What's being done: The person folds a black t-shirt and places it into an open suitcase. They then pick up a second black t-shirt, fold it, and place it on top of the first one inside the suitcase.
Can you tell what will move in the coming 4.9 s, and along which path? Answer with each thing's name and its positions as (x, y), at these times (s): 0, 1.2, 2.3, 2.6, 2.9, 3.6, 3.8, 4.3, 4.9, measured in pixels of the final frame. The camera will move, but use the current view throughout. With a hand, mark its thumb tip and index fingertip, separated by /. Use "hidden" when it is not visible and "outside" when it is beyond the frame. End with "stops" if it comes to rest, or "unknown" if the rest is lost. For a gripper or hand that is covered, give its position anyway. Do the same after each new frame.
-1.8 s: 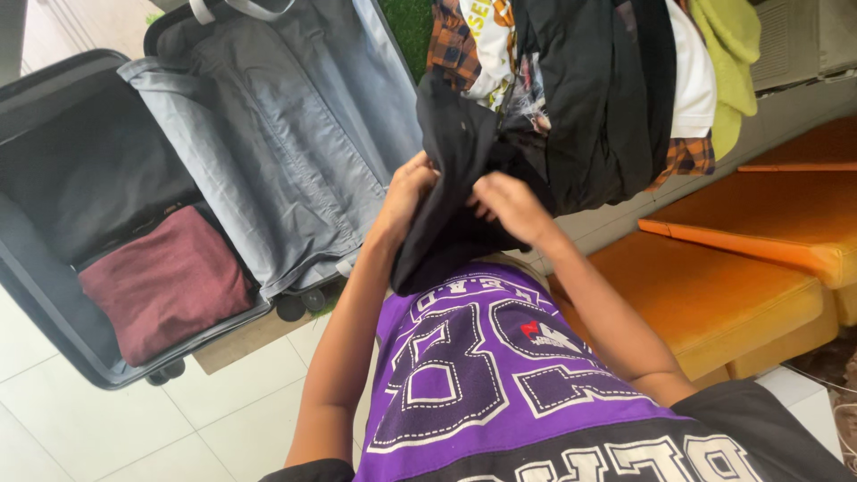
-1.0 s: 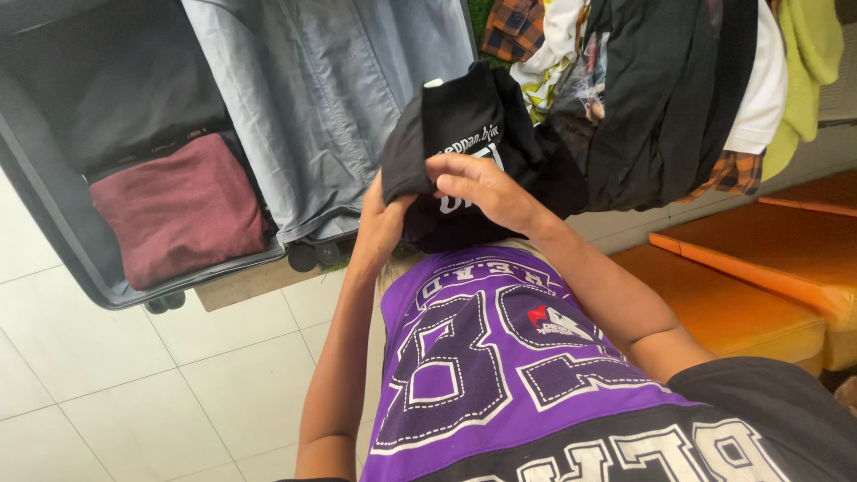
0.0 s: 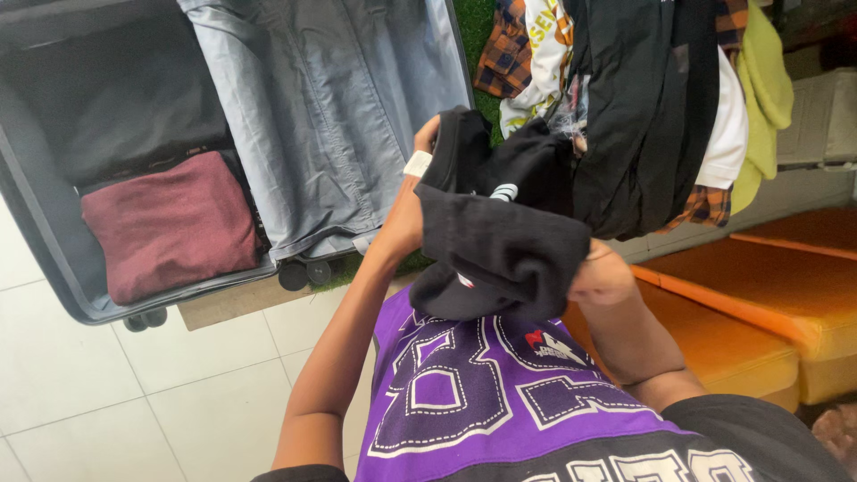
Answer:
black t-shirt with red logo: (502, 228) (476, 159) (427, 171) (458, 152) (408, 124) (379, 82) (379, 82) (371, 95) (368, 106)
left hand: (479, 194)/(447, 115) (297, 248)/(290, 245) (99, 159)/(107, 140) (207, 103)/(211, 90) (227, 30)/(225, 20) (342, 195)/(321, 182) (358, 215)/(337, 206) (379, 196)/(385, 202) (383, 198)/(386, 194)
right hand: (560, 249)/(534, 231) (702, 43)/(663, 28) (698, 129)/(712, 100) (701, 110)/(711, 92) (594, 23)/(588, 16) (433, 183)/(429, 189) (420, 191)/(416, 196) (413, 181)/(404, 189) (416, 189)/(408, 200)

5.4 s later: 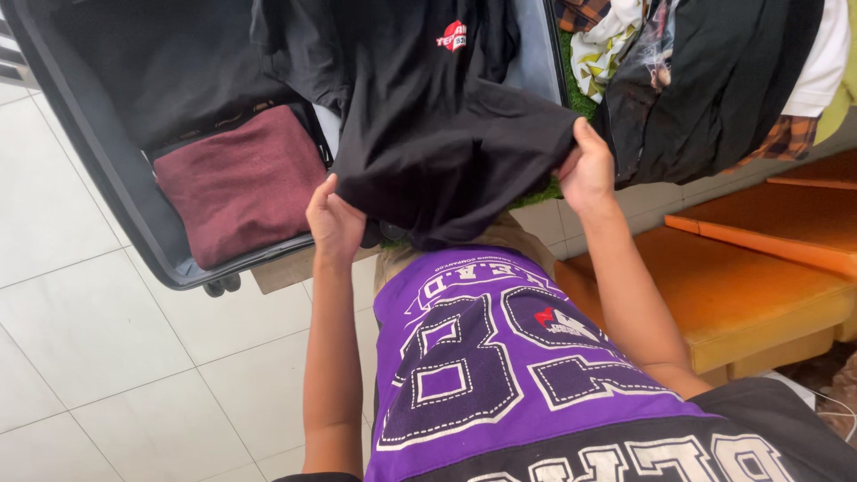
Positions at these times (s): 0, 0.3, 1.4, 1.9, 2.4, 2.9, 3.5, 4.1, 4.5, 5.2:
black t-shirt with red logo: (422, 107) (430, 117) (430, 125) (432, 120) (441, 120) (448, 61) (448, 70) (441, 79) (447, 70) (436, 77)
left hand: (336, 175)/(351, 153) (345, 188)/(353, 166) (394, 268)/(385, 261) (352, 198)/(341, 195) (350, 22)/outside outside (332, 105)/(303, 86) (347, 132)/(339, 131) (343, 137)/(339, 137) (371, 195)/(368, 186)
right hand: (580, 119)/(558, 119) (612, 123)/(590, 122) (554, 201)/(562, 208) (582, 109)/(582, 99) (496, 42)/(528, 26) outside outside (524, 11)/outside outside (578, 156)/(577, 151)

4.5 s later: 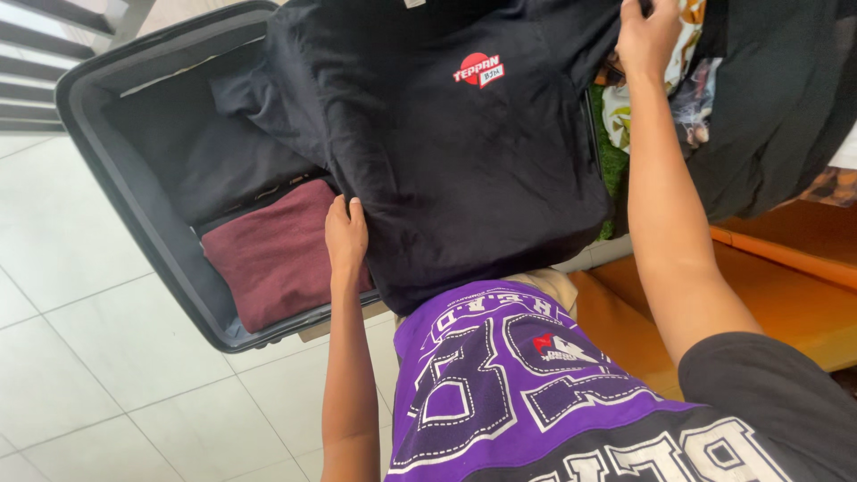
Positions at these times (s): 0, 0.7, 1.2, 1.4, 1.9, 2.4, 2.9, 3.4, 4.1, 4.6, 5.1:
black t-shirt with red logo: (449, 134) (439, 139) (444, 169) (441, 171) (438, 160) (445, 161) (440, 154) (434, 158) (435, 150) (440, 143) (450, 133)
left hand: (353, 198)/(350, 196) (379, 252)/(377, 241) (373, 301)/(390, 270) (374, 308)/(376, 264) (358, 289)/(349, 285) (354, 226)/(340, 221) (323, 227)/(326, 204) (300, 176)/(291, 168) (270, 104)/(264, 106) (224, 135)/(209, 136) (323, 75)/(284, 45)
right hand: outside/(633, 3) (583, 204)/(583, 198) (586, 230)/(577, 215) (581, 230)/(574, 215) (579, 209)/(576, 202) (589, 186)/(593, 198) (595, 187)/(605, 203) (575, 177)/(591, 159) (488, 203)/(482, 189) (499, 183)/(495, 174) (591, 27)/(568, 51)

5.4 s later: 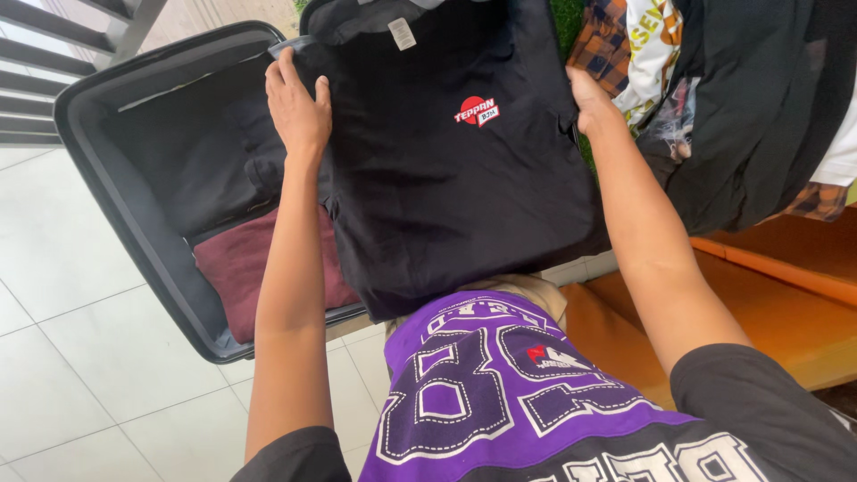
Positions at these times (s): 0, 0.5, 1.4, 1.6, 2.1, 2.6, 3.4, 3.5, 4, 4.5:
black t-shirt with red logo: (449, 161) (453, 160) (428, 191) stops
left hand: (322, 80)/(286, 49) (317, 76)/(279, 47) (409, 205)/(391, 176) (418, 212)/(400, 181) (423, 217)/(405, 186) (423, 239)/(405, 209) (428, 243)/(416, 217) (421, 239)/(408, 214) (382, 225)/(363, 206) (330, 222)/(296, 210)
right hand: (559, 67)/(542, 78) (615, 48)/(619, 54) (504, 157)/(519, 120) (445, 204)/(450, 164) (489, 179)/(502, 142) (449, 256)/(451, 232) (458, 235)/(459, 223) (473, 221)/(474, 212) (464, 201)/(465, 199) (458, 199)/(459, 197)

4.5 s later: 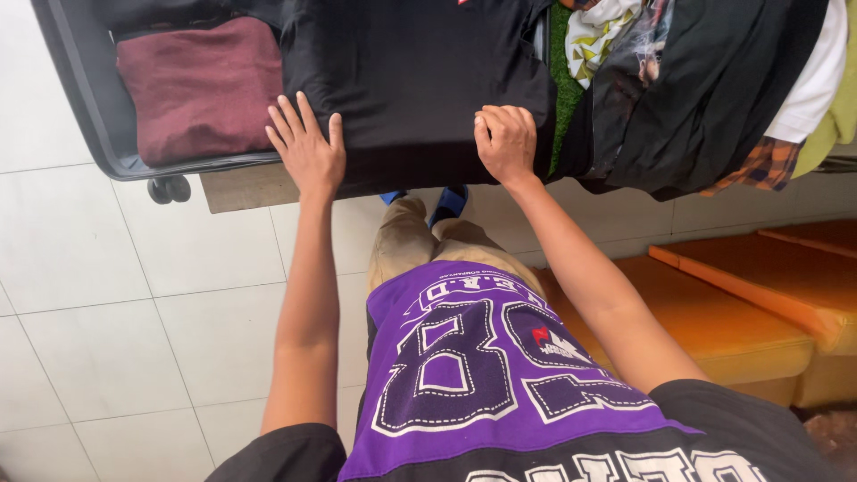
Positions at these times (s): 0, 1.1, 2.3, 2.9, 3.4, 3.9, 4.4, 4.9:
black t-shirt with red logo: (415, 74) (415, 74) (415, 74) (456, 100) (462, 98) (480, 35) stops
left hand: (335, 117)/(297, 95) (374, 23)/outside (338, 162)/(310, 130) (348, 165)/(344, 154) (341, 155)/(340, 155) (336, 167)/(319, 155) (414, 145)/(393, 106) (417, 106)/(392, 60)
right hand: (480, 118)/(480, 118) (490, 125)/(487, 125) (503, 131)/(499, 117) (581, 141)/(591, 120) (601, 123)/(602, 126) (588, 134)/(603, 122) (501, 129)/(511, 113) (471, 96)/(487, 49)

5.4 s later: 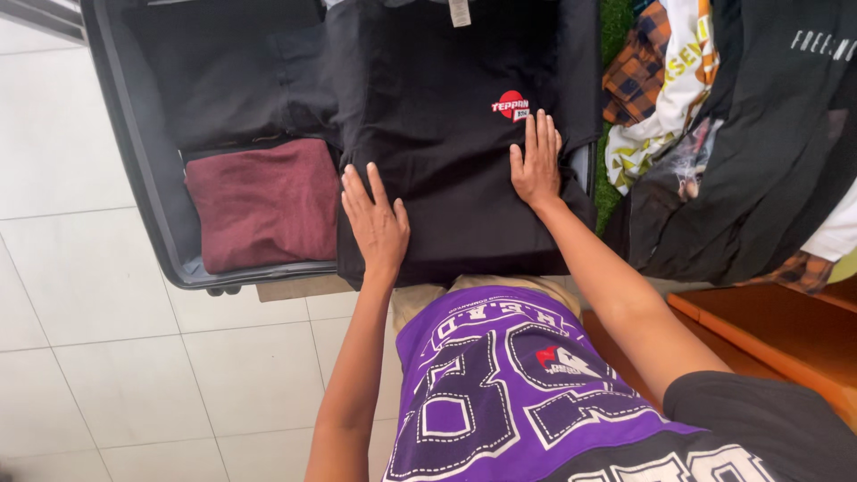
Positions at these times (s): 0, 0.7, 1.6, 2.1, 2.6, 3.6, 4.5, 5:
black t-shirt with red logo: (455, 147) (455, 147) (455, 147) (455, 147) (468, 149) (426, 166) (393, 156) (432, 210)
left hand: (397, 199)/(367, 164) (378, 32)/outside (395, 77)/(360, 30) (386, 81)/(352, 33) (382, 83)/(347, 37) (449, 148)/(458, 140) (417, 191)/(412, 159) (501, 321)/(538, 310)
right hand: (514, 148)/(534, 116) (519, 145)/(535, 112) (488, 79)/(508, 31) (586, 53)/(604, 24) (605, 100)/(602, 98) (490, 157)/(485, 154) (453, 203)/(445, 209) (462, 148)/(435, 176)

